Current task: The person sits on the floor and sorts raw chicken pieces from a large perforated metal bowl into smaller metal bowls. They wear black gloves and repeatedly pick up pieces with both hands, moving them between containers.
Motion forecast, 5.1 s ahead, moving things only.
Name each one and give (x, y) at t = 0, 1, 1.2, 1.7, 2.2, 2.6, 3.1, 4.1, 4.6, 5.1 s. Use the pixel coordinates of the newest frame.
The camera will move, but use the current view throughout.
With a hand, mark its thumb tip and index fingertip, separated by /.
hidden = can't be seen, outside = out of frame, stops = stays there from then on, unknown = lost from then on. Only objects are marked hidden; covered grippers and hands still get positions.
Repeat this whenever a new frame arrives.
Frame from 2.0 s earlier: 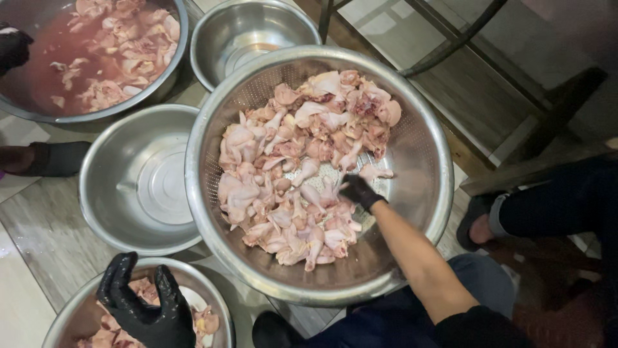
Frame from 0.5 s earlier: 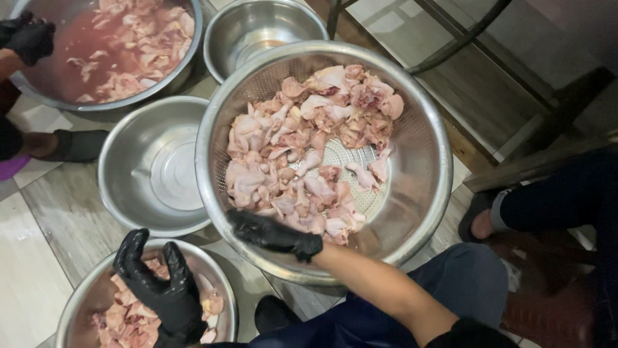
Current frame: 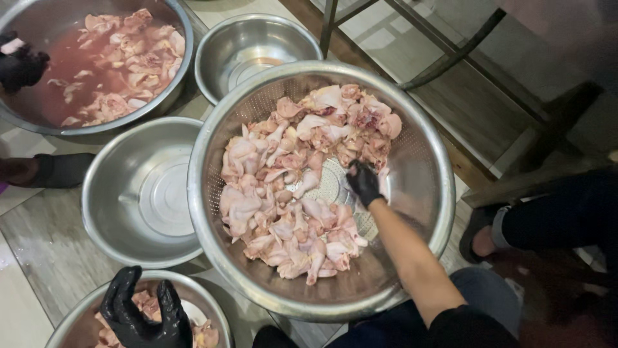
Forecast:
handful of raw chicken pieces: hidden (358, 180) (290, 212) hidden hidden hidden hidden hidden hidden hidden
left hand: (166, 285)/(134, 276) (170, 281)/(138, 272) (163, 293)/(130, 284) (153, 293)/(121, 286) (156, 284)/(124, 277) (152, 283)/(125, 276) (155, 293)/(126, 285) (133, 280)/(110, 274) (142, 281)/(119, 273) (167, 290)/(139, 280)
right hand: (345, 172)/(345, 167) (362, 171)/(356, 167) (295, 207)/(285, 196) (324, 167)/(323, 151) (361, 168)/(364, 157) (357, 169)/(357, 155) (330, 193)/(325, 183) (374, 155)/(380, 146) (367, 172)/(372, 166) (350, 193)/(343, 191)

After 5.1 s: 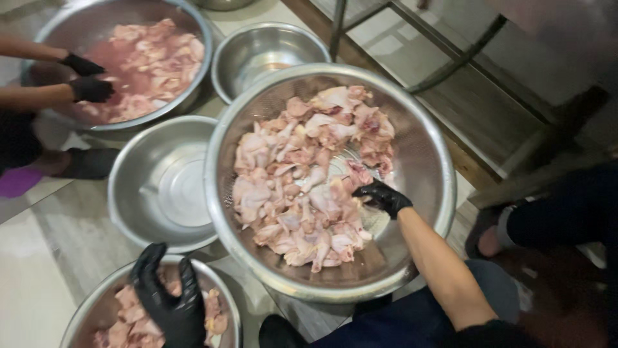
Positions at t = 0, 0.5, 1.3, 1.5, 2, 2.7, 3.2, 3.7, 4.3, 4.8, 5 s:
large perforated metal bowl: (330, 181) (330, 181) (330, 181) (330, 181) (330, 181) (331, 179) (335, 177) (344, 182) (363, 198) (351, 196) (340, 186)
left hand: (184, 263)/(161, 251) (171, 276)/(152, 269) (205, 256)/(188, 239) (217, 256)/(198, 237) (232, 248)/(234, 257) (250, 250)/(232, 248) (229, 219)/(213, 216) (231, 200)/(203, 190) outside (323, 291)/(317, 266) (301, 274)/(297, 249)
right hand: (356, 189)/(349, 188) (284, 227)/(274, 219) (324, 204)/(315, 197) (330, 189)/(336, 170) (311, 243)/(312, 238) (377, 179)/(396, 155) (424, 203)/(435, 209) (427, 210)/(439, 208) (424, 171)/(431, 173) (421, 164)/(423, 166) (412, 151)/(410, 143)

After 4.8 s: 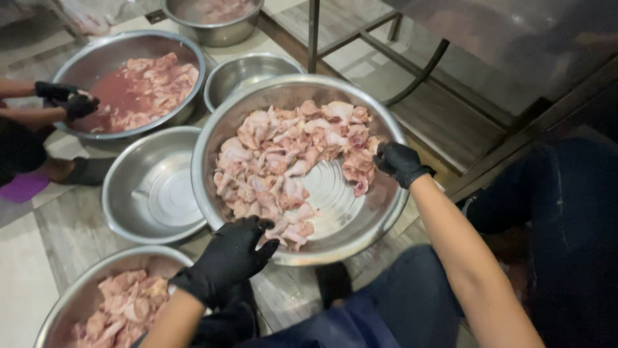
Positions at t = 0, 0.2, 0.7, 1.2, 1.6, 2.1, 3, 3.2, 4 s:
left hand: (273, 249)/(270, 230) (255, 235)/(252, 215) (257, 253)/(256, 221) (257, 214)/(254, 188) (251, 217)/(246, 193) (253, 212)/(248, 193) (216, 188)/(196, 155) (212, 188)/(192, 157) (203, 183)/(188, 154)
right hand: (378, 157)/(381, 159) (374, 150)/(373, 144) (348, 167)/(352, 160) (367, 161)/(359, 161) (354, 152)/(353, 152) (327, 172)/(327, 177) (281, 204)/(282, 204) (357, 187)/(360, 186) (327, 190)/(325, 191)

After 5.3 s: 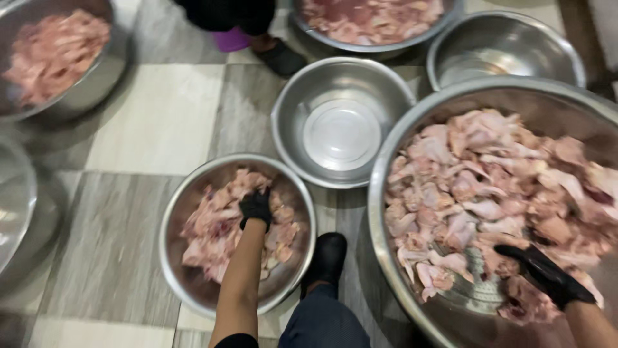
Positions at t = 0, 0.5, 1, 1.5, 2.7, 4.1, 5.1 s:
medium steel bowl: (343, 122) (343, 122) (343, 122) (344, 123) (323, 161) stops
pair of small chicken scraps: hidden (254, 196) (322, 132) (331, 152) stops
bony raw chicken piece: (500, 252) (507, 260) (509, 260) (435, 212) (304, 148) stops
left hand: (272, 191)/(262, 184) (261, 197)/(266, 190) (301, 120)/(303, 110) (335, 189)/(333, 181) (333, 207)/(335, 178) (400, 287)/(425, 252) (431, 285)/(449, 253)
right hand: (505, 251)/(498, 246) (509, 257)/(501, 248) (514, 258)/(509, 248) (457, 207)/(446, 199) (516, 297)/(523, 275) (509, 270)/(509, 253) (486, 232)/(487, 232)

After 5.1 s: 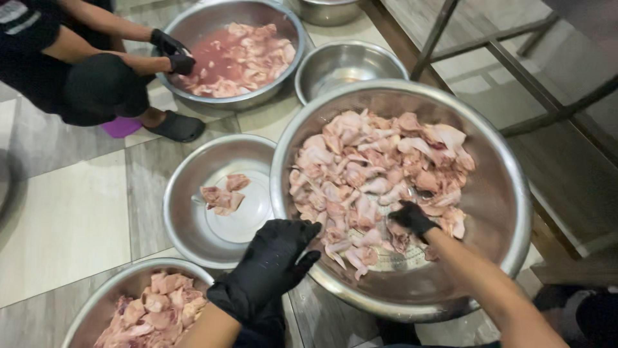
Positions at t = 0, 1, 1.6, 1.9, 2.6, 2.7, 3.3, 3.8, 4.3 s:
reddish raw chicken chunk: (398, 230) (237, 184) (244, 218) (247, 233) stops
chicken piece with yellowish skin: hidden hidden (424, 231) (424, 231) (424, 231) (424, 231) (424, 231) (424, 231) (401, 266)
left hand: (316, 256)/(318, 225) (156, 184)/(138, 163) (264, 197)/(259, 180) (264, 203)/(261, 184) (265, 208)/(263, 191) (267, 208)/(264, 192) (265, 210)/(263, 193) (266, 217)/(262, 197) (260, 215)/(256, 196)
right hand: (383, 203)/(386, 204) (255, 164)/(256, 152) (421, 224)/(432, 207) (417, 205)/(412, 200) (416, 226)/(415, 217) (409, 238)/(412, 214) (398, 228)/(398, 224) (401, 251)/(388, 222) (384, 290)/(372, 282)

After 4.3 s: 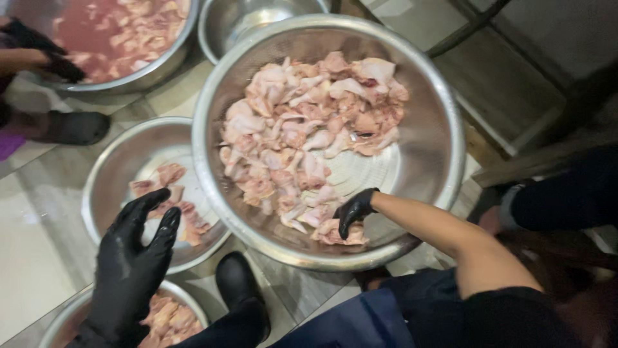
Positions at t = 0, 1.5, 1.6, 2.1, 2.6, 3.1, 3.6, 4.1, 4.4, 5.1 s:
chicken piece with yellowish skin: (340, 232) (158, 197) (158, 197) (158, 197) (158, 197) (158, 197) hidden hidden hidden hidden
left hand: (174, 216)/(164, 193) (97, 214)/(79, 197) (98, 209)/(79, 194) (107, 212)/(91, 198) (112, 213)/(90, 200) (110, 212)/(83, 193) (119, 199)/(88, 181) (107, 196)/(71, 178) (105, 198)/(73, 180) (158, 185)/(125, 159)
right hand: (347, 238)/(334, 233) (355, 136)/(361, 119) (347, 148)/(350, 133) (374, 128)/(364, 131) (340, 143)/(329, 139) (351, 158)/(350, 165) (359, 185)/(352, 172) (278, 163)/(263, 147) (292, 126)/(285, 114) (361, 109)/(372, 78)

